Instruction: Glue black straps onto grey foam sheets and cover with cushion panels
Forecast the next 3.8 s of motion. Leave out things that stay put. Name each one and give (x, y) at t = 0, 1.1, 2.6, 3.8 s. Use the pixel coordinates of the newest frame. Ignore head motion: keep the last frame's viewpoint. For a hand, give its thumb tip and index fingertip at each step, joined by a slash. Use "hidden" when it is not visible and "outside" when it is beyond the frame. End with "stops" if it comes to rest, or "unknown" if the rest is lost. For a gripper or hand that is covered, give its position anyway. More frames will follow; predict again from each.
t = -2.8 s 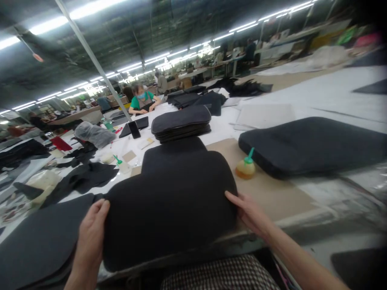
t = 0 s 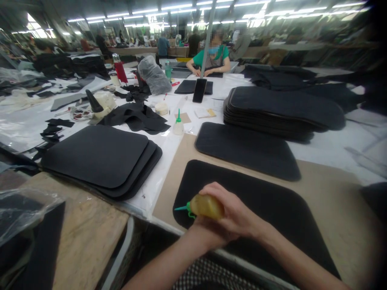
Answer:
yellow glue bottle with green nozzle: (206, 207) (251, 177) outside (212, 210)
left hand: (243, 229)/(239, 203) (249, 235)/(247, 210) (247, 231)/(250, 214) (140, 196)/(150, 189)
right hand: (211, 214)/(200, 195) (249, 181)/(251, 169) outside (208, 214)/(214, 199)

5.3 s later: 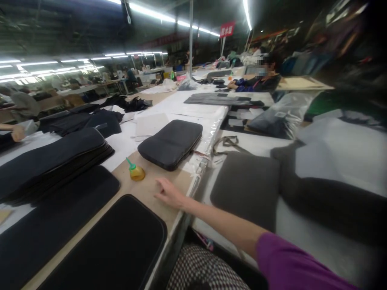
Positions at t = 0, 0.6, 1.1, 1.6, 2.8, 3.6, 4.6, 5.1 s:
grey foam sheet: (245, 189) (245, 189) (248, 187) (245, 208) (177, 234) outside (90, 288) outside
right hand: (156, 196)/(155, 182) (235, 218)/(231, 218) (237, 206)/(239, 210) (223, 212)/(223, 217) (212, 189)/(208, 166) (135, 233)/(130, 221) unknown

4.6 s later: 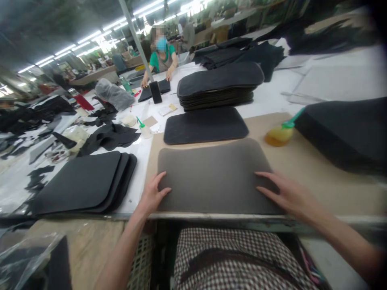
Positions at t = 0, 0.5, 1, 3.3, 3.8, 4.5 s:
yellow glue bottle with green nozzle: (279, 135) (279, 135) (279, 135) (279, 135) (290, 130) (243, 153)

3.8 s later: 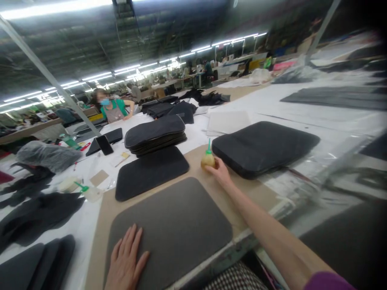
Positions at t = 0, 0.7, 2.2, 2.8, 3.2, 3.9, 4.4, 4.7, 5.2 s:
yellow glue bottle with green nozzle: (209, 160) (182, 194) (125, 268) (131, 229) (131, 211) (144, 201) (167, 189) (185, 182) (209, 175)
right hand: (207, 166)/(211, 158) (177, 196)/(175, 189) outside/(96, 273) (113, 247)/(112, 226) (115, 224)/(118, 207) (132, 211)/(134, 197) (158, 197)/(160, 183) (178, 188)/(180, 176) (203, 179)/(208, 168)

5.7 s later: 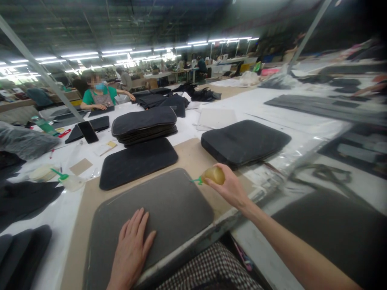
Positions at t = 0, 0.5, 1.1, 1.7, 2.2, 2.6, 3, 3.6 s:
yellow glue bottle with green nozzle: (213, 176) (244, 211) (187, 229) (97, 274) (159, 236) (217, 205) (243, 192) (177, 186)
left hand: (150, 232)/(149, 213) (151, 234)/(149, 215) (109, 232)/(114, 217) (101, 256)/(109, 249) (104, 257)/(112, 245) (106, 256)/(113, 244) (106, 256)/(112, 243) (108, 248)/(113, 236)
right hand: (207, 179)/(213, 167) (237, 213)/(243, 198) (185, 234)/(186, 209) outside/(88, 264) (158, 252)/(148, 230) (216, 216)/(206, 194) (242, 197)/(236, 180) (167, 186)/(168, 179)

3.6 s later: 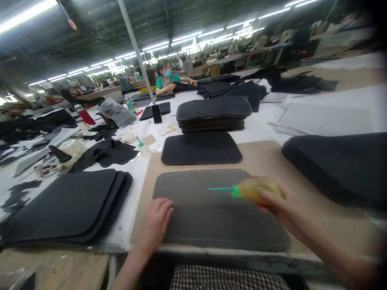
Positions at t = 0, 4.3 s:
left hand: (172, 211)/(175, 204) outside

